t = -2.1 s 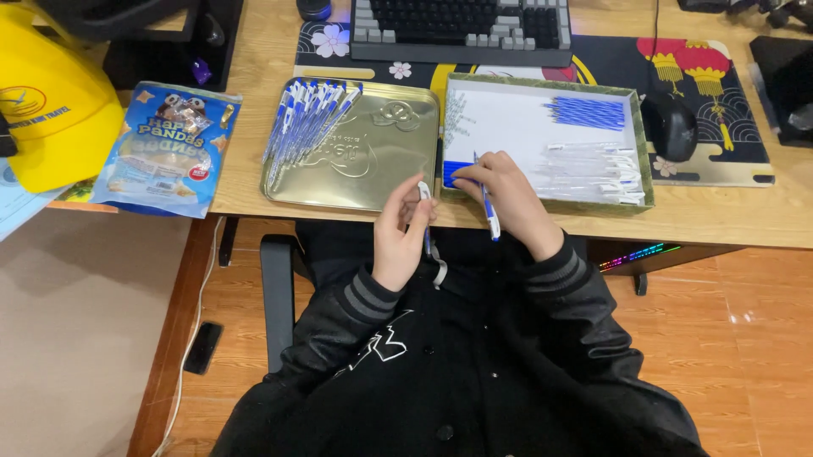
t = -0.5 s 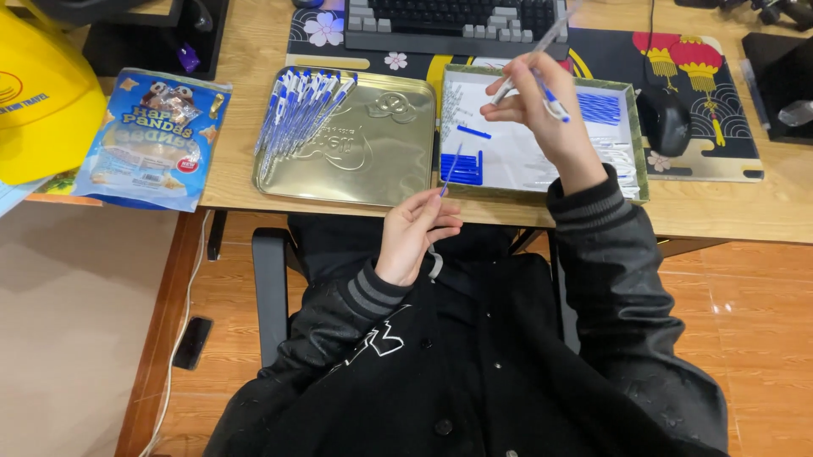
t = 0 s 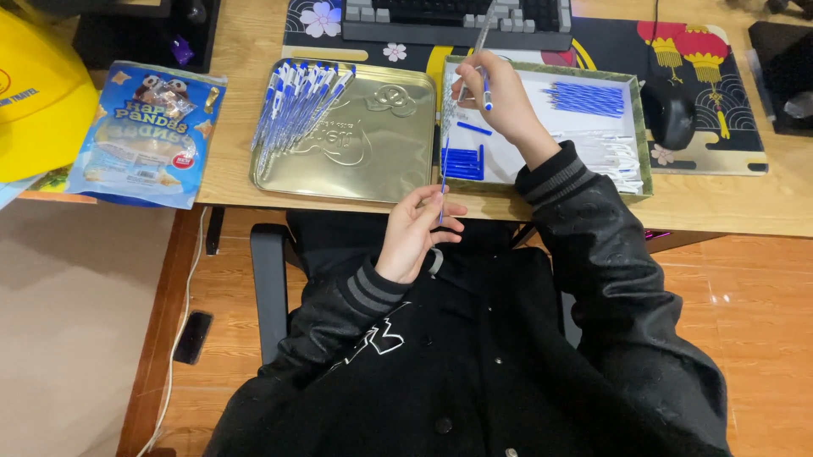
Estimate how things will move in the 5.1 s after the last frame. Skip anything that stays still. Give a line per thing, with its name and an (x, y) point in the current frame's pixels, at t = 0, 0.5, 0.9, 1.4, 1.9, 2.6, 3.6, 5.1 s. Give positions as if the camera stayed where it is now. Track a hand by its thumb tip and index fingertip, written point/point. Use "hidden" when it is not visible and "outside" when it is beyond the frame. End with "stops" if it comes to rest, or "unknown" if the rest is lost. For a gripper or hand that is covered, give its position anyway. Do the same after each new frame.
blue and white pen: (485, 91) (513, 169) (516, 187) (625, 131) (636, 160) (576, 173) (495, 143) (534, 241)
clear pen barrel with white clip: (478, 48) (479, 114) (481, 153) (587, 132) (584, 136) hidden hidden hidden
thin blue ink refill: (445, 178) (440, 170) (512, 139) (593, 106) hidden hidden hidden hidden
left hand: (439, 196)/(448, 189) (442, 187)/(447, 182) (468, 184)/(475, 173) (373, 410)/(373, 404) (411, 342)/(432, 347) outside/(572, 425) (331, 105)/(323, 98) (438, 171)/(424, 134)
right hand: (461, 64)/(458, 76) (466, 145)/(468, 154) (472, 163)/(464, 154) (640, 105)/(613, 111) (616, 153)/(608, 148) (544, 162)/(535, 151) (473, 123)/(466, 118) (493, 188)/(478, 159)

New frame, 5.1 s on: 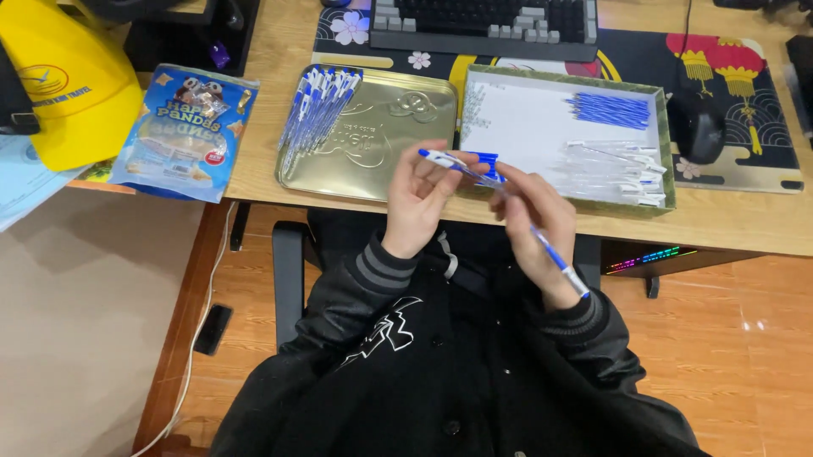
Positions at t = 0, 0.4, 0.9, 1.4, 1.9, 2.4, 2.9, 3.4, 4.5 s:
blue and white pen: (549, 249) (534, 238) (541, 234) (556, 226) (487, 194) (491, 204) (496, 231) (516, 204) (591, 196)
clear pen barrel with white clip: (462, 169) (461, 182) (481, 191) (495, 210) (457, 208) (439, 200) (462, 195) (497, 142) (616, 138)
left hand: (456, 177)/(445, 140) (471, 189)/(461, 166) (485, 207)/(479, 179) (487, 221)/(499, 205) (456, 203)/(461, 179) (432, 188)/(415, 148) (421, 179)/(424, 170) (475, 204)/(479, 195) (483, 210)/(489, 204)
right hand: (510, 195)/(497, 167) (484, 199)/(486, 191) (517, 185)/(499, 176) (507, 179)/(500, 184) (466, 171)/(465, 165) (461, 182)/(460, 171) (454, 200)/(452, 175) (471, 163)/(477, 153) (539, 163)/(519, 149)

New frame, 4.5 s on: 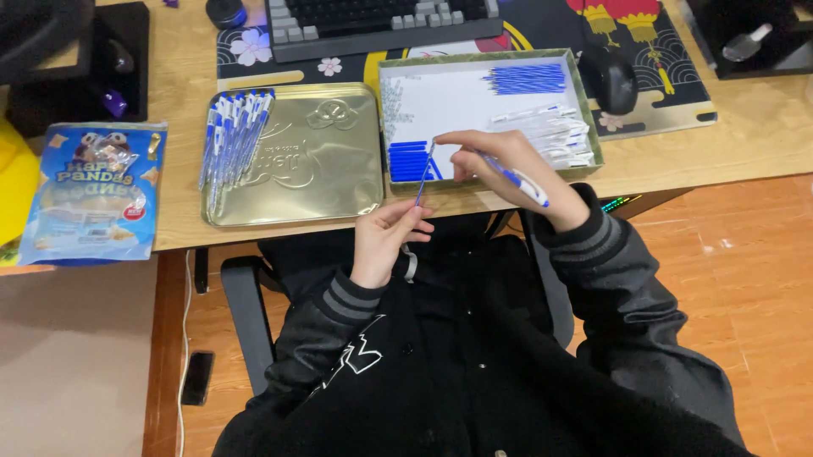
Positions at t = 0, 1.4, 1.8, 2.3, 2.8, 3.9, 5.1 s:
blue and white pen: (511, 176) (536, 102) (526, 113) (476, 177) (448, 240) (453, 246) (427, 222)
thin blue ink refill: (426, 175) (511, 84) (509, 83) hidden hidden hidden hidden
clear pen barrel with white clip: hidden hidden hidden (385, 172) (403, 216) (378, 209) (376, 208)
left hand: (419, 209)/(425, 201) (259, 164)/(264, 154) (251, 157)/(242, 154) (345, 194)/(345, 187) (401, 222)/(408, 206) (388, 211)/(381, 197) (382, 209)/(375, 192)
right hand: (453, 155)/(434, 143) (532, 87)/(531, 81) (529, 93)/(530, 91) (419, 157)/(411, 127) (400, 214)/(391, 200) (402, 220)/(397, 211) (393, 185)/(394, 179)

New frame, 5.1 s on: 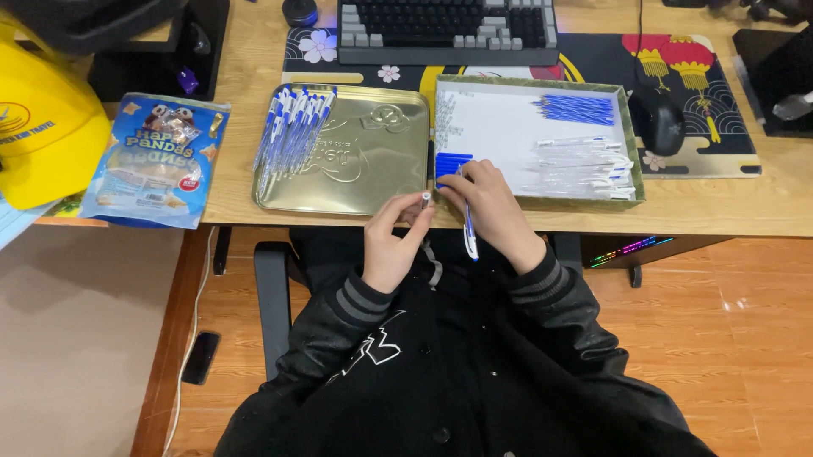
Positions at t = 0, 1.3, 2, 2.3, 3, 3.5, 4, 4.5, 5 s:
blue and white pen: (469, 228) (532, 145) (468, 109) (477, 125) (471, 100) (453, 211) (528, 151) (615, 148) (621, 167)
clear pen barrel with white clip: (426, 207) (504, 70) (468, 52) (426, 93) (451, 67) (399, 160) (492, 113) (582, 141) (574, 140)
thin blue ink refill: hidden (455, 178) (432, 172) (436, 171) (417, 170) (399, 168) (491, 138) (575, 109) hidden
left hand: (431, 208)/(427, 192) (444, 213)/(450, 200) (437, 209)/(442, 199) (441, 209)/(443, 201) (433, 203)/(437, 201) (429, 202)/(428, 193) (423, 203)/(429, 186) (425, 204)/(431, 189) (411, 201)/(412, 182)
right hand: (442, 188)/(443, 183) (488, 96)/(475, 97) (466, 98)/(454, 98) (425, 120)/(430, 142) (471, 90)/(472, 106) (413, 178)/(409, 175) (508, 117)/(510, 116) (595, 129)/(597, 123) (601, 162)/(599, 150)

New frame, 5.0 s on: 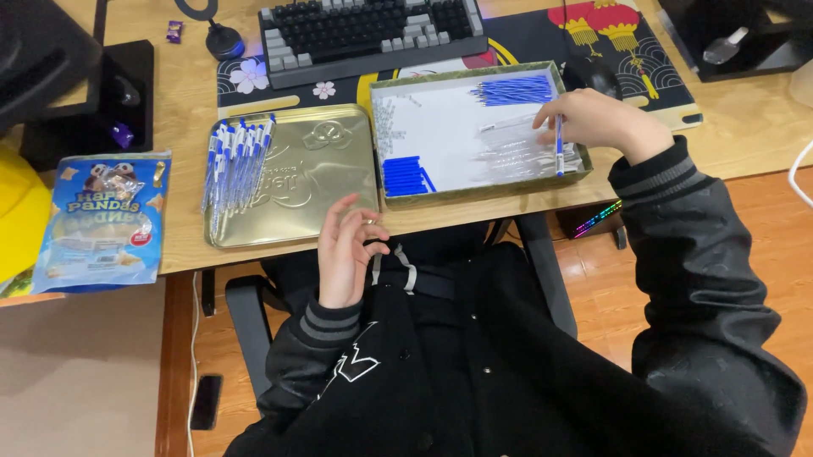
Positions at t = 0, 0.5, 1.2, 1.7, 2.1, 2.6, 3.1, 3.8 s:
blue and white pen: (559, 142) (512, 165) (483, 200) (462, 233) (447, 249) (434, 256) (435, 248) (430, 253)
blue and white pen: hidden hidden (288, 150) (402, 213) (391, 218) (358, 213) (359, 216) (390, 221)
left hand: (356, 215)/(356, 196) (290, 182)/(284, 180) (279, 178)/(273, 173) (379, 232)/(392, 212) (387, 230)/(395, 214) (360, 218)/(353, 197) (365, 217)/(361, 200) (394, 229)/(391, 213)
right hand: (539, 142)/(536, 129) (448, 157)/(433, 164) (432, 177)/(414, 179) (410, 207)/(405, 197) (402, 220)/(388, 207) (384, 234)/(381, 222) (380, 222)/(377, 213) (387, 222)/(382, 215)

